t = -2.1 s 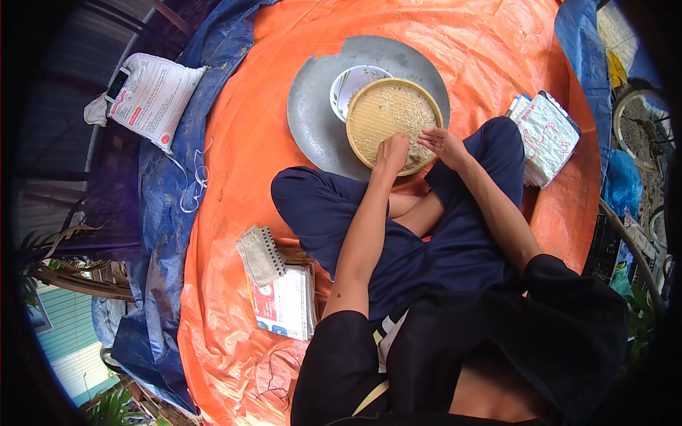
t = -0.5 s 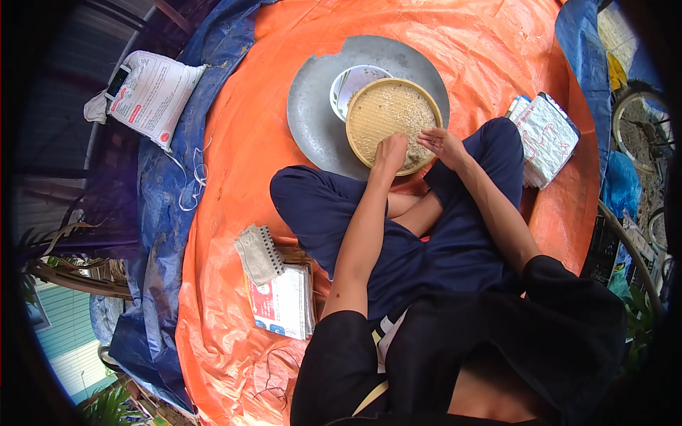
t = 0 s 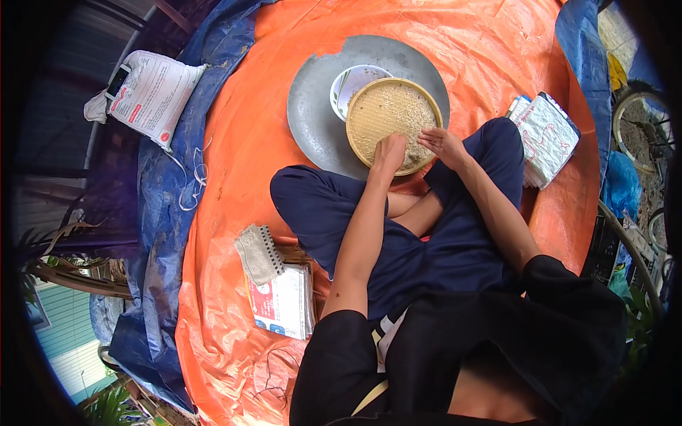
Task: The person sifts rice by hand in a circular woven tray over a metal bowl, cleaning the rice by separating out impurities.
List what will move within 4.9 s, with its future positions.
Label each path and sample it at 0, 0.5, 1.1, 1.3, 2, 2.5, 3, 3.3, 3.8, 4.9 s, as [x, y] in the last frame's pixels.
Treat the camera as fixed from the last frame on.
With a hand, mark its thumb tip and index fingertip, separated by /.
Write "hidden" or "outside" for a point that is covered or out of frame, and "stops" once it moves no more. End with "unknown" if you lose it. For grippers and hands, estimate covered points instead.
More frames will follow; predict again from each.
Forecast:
left hand: [405, 145]/[401, 144] [405, 145]/[400, 145] [405, 145]/[400, 145] [401, 143]/[401, 145] [405, 144]/[400, 144] [396, 135]/[393, 135] [405, 141]/[401, 127] [411, 155]/[410, 145] [409, 152]/[406, 153] [367, 112]/[387, 106]

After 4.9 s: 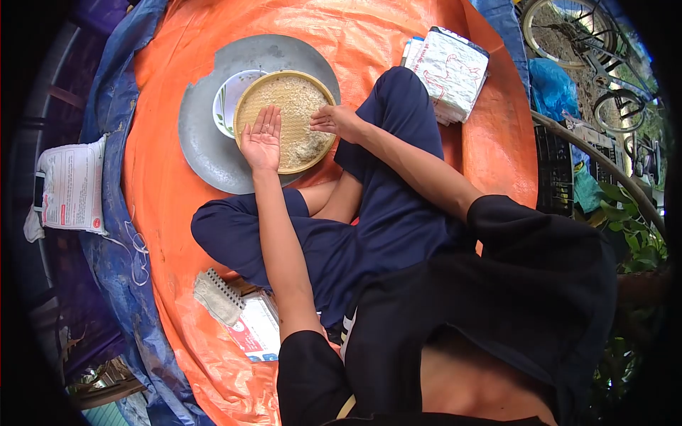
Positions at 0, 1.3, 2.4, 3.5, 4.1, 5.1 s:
left hand: [248, 122]/[266, 107] [304, 126]/[313, 113] [316, 126]/[322, 122] [295, 120]/[295, 111] [312, 124]/[313, 117] [272, 120]/[283, 103]
right hand: [319, 109]/[313, 117] [317, 103]/[305, 116] [319, 103]/[310, 122] [313, 106]/[298, 127] [316, 106]/[305, 122] [316, 103]/[297, 124]

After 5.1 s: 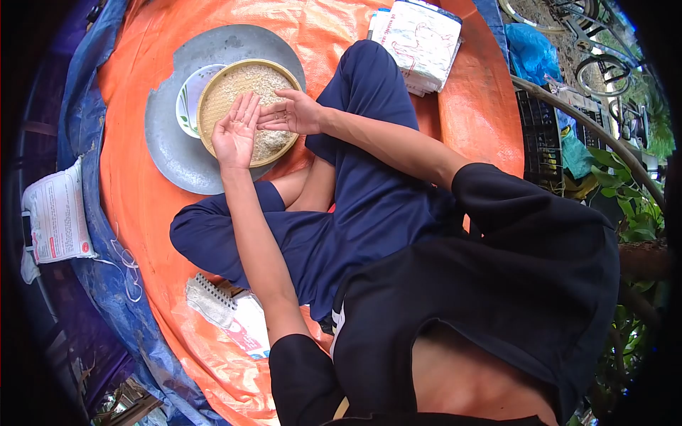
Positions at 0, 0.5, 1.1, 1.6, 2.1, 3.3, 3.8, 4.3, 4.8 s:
white rice grains: [272, 138] [272, 138] [272, 138] [272, 138] [272, 138] [265, 114] [276, 111] [280, 111] [278, 117]
left hand: [231, 115]/[243, 94] [242, 119]/[231, 91] [275, 108]/[262, 82] [238, 109]/[237, 101] [233, 127]/[233, 114] [281, 131]/[266, 113] [277, 129]/[278, 124] [287, 130]/[287, 129] [270, 119]/[270, 116]
right hand: [277, 89]/[260, 114] [276, 90]/[260, 115] [277, 91]/[262, 113] [281, 87]/[262, 107] [279, 83]/[267, 91] [275, 91]/[271, 89] stops

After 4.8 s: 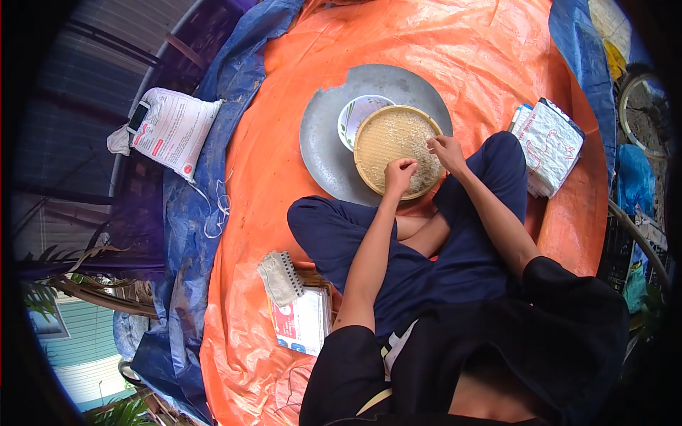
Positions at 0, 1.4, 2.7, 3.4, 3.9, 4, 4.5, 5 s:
white rice grains: [424, 167] [412, 180] stops
left hand: [416, 166]/[416, 163] [398, 152]/[405, 149] [394, 156]/[402, 149] [399, 155]/[402, 154] [379, 149]/[391, 152] [375, 148]/[392, 147] [388, 156]/[397, 139] [409, 159]/[408, 143]
right hand: [431, 140]/[429, 142] [429, 153]/[424, 157] [418, 156]/[415, 157] [418, 158]/[417, 159] [418, 157]/[416, 159] [418, 157]/[416, 158] [417, 159]/[414, 162] [422, 155]/[407, 163]

